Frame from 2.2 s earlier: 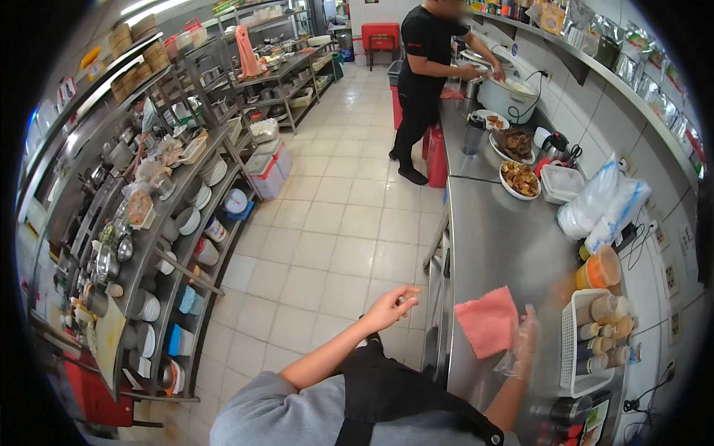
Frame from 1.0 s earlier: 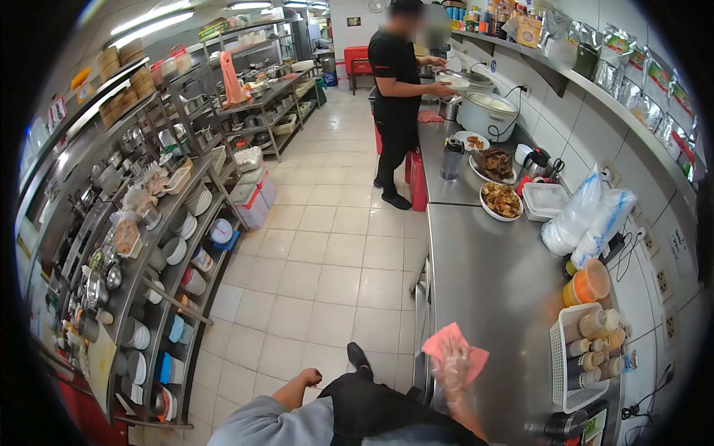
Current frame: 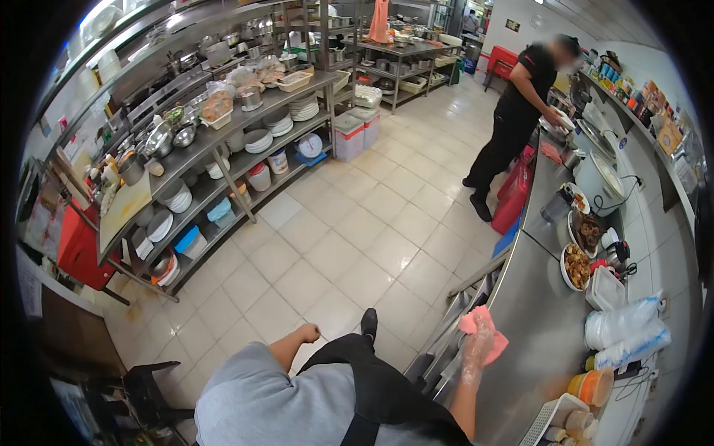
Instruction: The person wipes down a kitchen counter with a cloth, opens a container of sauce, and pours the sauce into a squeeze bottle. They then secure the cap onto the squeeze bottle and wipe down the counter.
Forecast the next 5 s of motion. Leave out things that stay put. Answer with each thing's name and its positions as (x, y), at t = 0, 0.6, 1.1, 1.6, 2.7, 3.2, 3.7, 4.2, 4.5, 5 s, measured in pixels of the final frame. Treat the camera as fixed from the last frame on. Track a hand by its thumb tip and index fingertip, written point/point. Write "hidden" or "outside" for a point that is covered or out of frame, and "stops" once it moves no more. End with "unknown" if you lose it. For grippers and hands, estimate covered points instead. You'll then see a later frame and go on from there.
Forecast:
pink cleaning cloth: (483, 334) (454, 341) (438, 340) (452, 353) (489, 366) (519, 343) (486, 362) (462, 340) (476, 342) (497, 363)
left hand: (319, 337)/(319, 337) (444, 340)/(450, 337) (434, 355)/(439, 348) (438, 348)/(443, 338) (415, 340)/(431, 334) (323, 335)/(325, 328) (365, 326)/(367, 321) (447, 330)/(451, 330) (471, 326)/(475, 320) (412, 314)/(418, 307)
right hand: (474, 324)/(478, 313) (479, 334)/(477, 325) (439, 336)/(454, 313) (466, 354)/(462, 353) (479, 375)/(493, 369) (510, 332)/(521, 321) (469, 355)/(485, 345) (492, 345)/(489, 335) (495, 353)/(499, 345) (491, 368)/(500, 362)

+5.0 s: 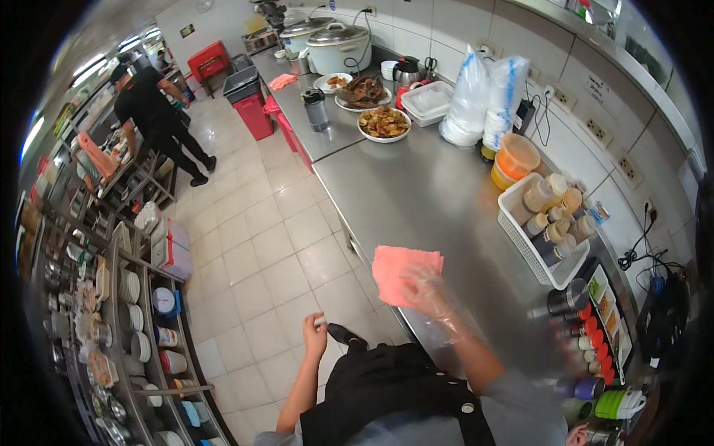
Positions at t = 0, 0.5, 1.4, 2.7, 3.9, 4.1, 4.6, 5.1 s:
pink cleaning cloth: (406, 274) (399, 251) (483, 198) (539, 374) (498, 309) stops
squeeze bottle of red sauce: (568, 205) (568, 205) (568, 205) (568, 205) (568, 205) (569, 202) (569, 206) (577, 192)
translucent squeeze bottle cap: (575, 196) (575, 196) (575, 196) (575, 196) (575, 196) (576, 195) (575, 197) (599, 159)
left hand: (323, 321)/(320, 312) (312, 379)/(312, 376) (316, 333)/(317, 331) (331, 347)/(333, 343) (322, 353)/(323, 348) (321, 357)/(321, 353) (314, 393)/(314, 389) (366, 278)/(370, 268)
right hand: (407, 283)/(407, 270) (385, 259)/(379, 240) (478, 184)/(479, 177) (550, 366)/(549, 366) (564, 228)/(565, 226) (575, 193)/(576, 191) (570, 194)/(576, 194) (593, 163)/(604, 155)

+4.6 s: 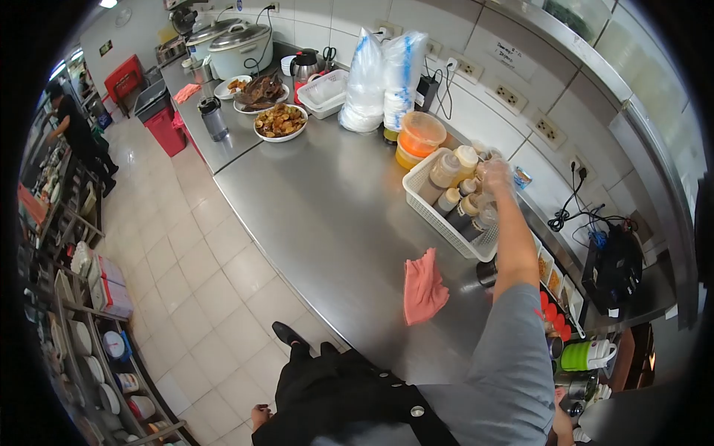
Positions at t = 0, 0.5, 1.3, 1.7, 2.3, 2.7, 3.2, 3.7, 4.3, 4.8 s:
squeeze bottle of red sauce: (483, 176) (480, 162) (328, 270) (332, 281) (338, 276) (338, 277) (336, 272) (343, 267) (350, 263) (350, 256)
translucent squeeze bottle cap: (489, 166) (503, 122) (329, 255) (334, 269) (333, 272) (335, 271) (335, 266) (337, 263) (342, 258) (366, 228)
left hand: (268, 408)/(266, 404) (272, 287)/(274, 276) (344, 283)/(325, 250) (346, 298)/(338, 263) (360, 288)/(340, 258) (358, 289)/(337, 260) (355, 289)/(334, 258) (357, 287)/(336, 254) (356, 287)/(338, 254) (357, 286)/(332, 243)
right hand: (482, 164)/(489, 163) (494, 127)/(509, 117) (308, 269)/(320, 248) (325, 294)/(320, 280) (328, 292)/(316, 280) (325, 297)/(317, 283) (324, 286)/(320, 268) (334, 283)/(330, 278) (330, 260)/(321, 252) (362, 245)/(355, 217)

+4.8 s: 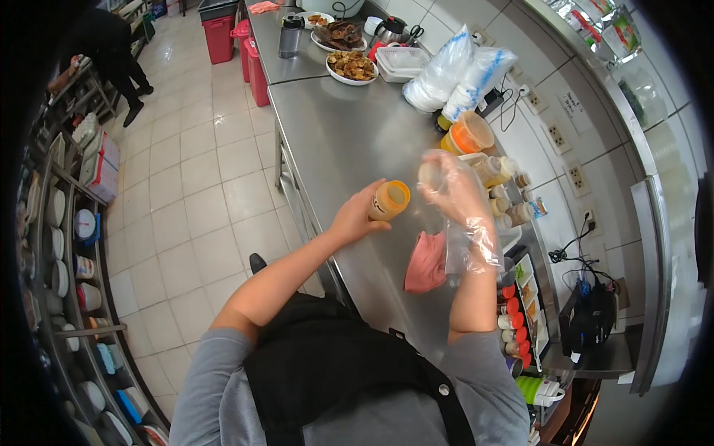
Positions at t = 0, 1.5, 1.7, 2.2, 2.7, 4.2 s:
plastic sauce pitcher: hidden (328, 142) (328, 142) (328, 142) (328, 142) (268, 158)
left hand: (388, 228)/(383, 180) (263, 348)/(264, 344) (256, 346)/(257, 343) (248, 332)/(249, 329) (261, 309)/(259, 307) (244, 311)/(245, 309)
right hand: (426, 185)/(431, 160) (270, 289)/(275, 287) (282, 291)/(289, 294) (324, 266)/(326, 267) (357, 216)/(365, 215) (270, 164)/(285, 162)

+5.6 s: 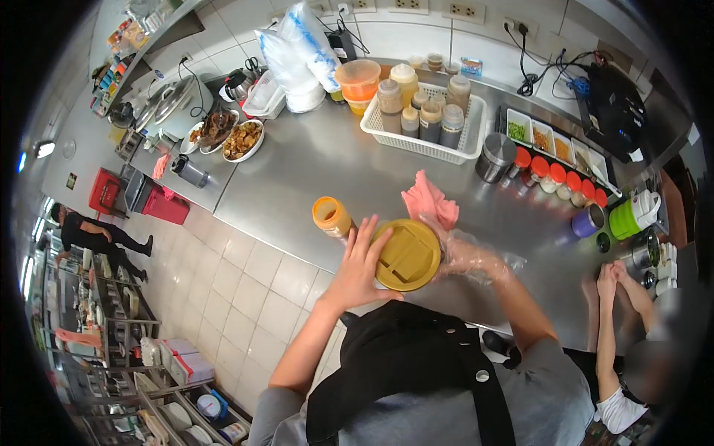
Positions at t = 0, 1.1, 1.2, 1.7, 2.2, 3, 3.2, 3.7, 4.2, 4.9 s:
plastic sauce pitcher: (406, 260) (413, 248) (413, 248) (415, 245) (416, 244) (405, 246) (404, 241) (408, 242) stops
round yellow pitcher lid: (404, 254) (413, 243) (413, 243) (415, 238) (417, 238) (403, 240) (403, 235) stops
left hand: (403, 291)/(384, 223) (415, 292)/(423, 227) (414, 293)/(420, 226) (427, 272)/(419, 218) (401, 240)/(419, 214) (417, 242)/(410, 234) (423, 237)/(414, 226) (406, 225)/(405, 216) (408, 234)/(404, 209) (417, 242)/(414, 230)
right hand: (435, 280)/(426, 214) (447, 221)/(445, 206) (451, 223)/(449, 203) (409, 271)/(421, 220) (421, 278)/(429, 211) (410, 278)/(436, 215) (411, 273)/(439, 209) (413, 270)/(441, 209) stops

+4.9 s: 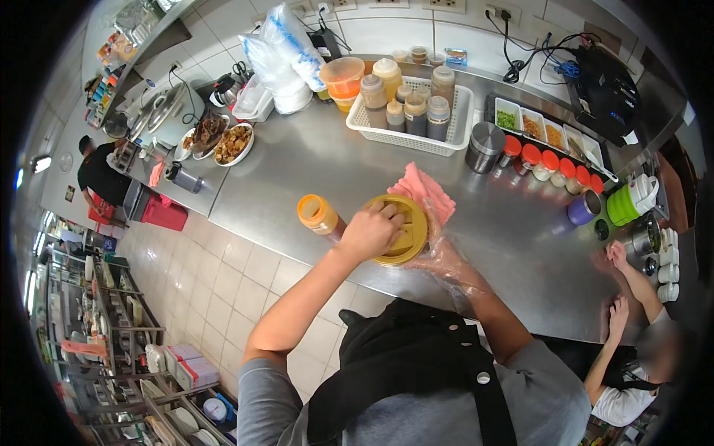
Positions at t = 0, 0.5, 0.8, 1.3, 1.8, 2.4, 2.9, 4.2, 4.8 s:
plastic sauce pitcher: (396, 235) (402, 233) (401, 234) (403, 236) (401, 235) (399, 231) (396, 234) (393, 226) (329, 180)
round yellow pitcher lid: (394, 230) (401, 228) (399, 227) (401, 230) (399, 229) (398, 224) (396, 224) (252, 244) (233, 306)
left hand: (403, 235)/(399, 224) (393, 215)/(391, 206) (390, 232)/(400, 225) (415, 243)/(411, 229) (395, 233)/(403, 222) (401, 202)/(390, 219) (392, 231)/(397, 222) (237, 242)/(250, 228) (218, 306)/(226, 305)
right hand: (404, 267)/(428, 199) (407, 267)/(438, 196) (405, 268)/(435, 197) (405, 269)/(441, 199) (405, 269)/(437, 196) (403, 263)/(435, 195) (400, 265)/(422, 191) (409, 207)/(408, 206) (354, 139)/(346, 124)

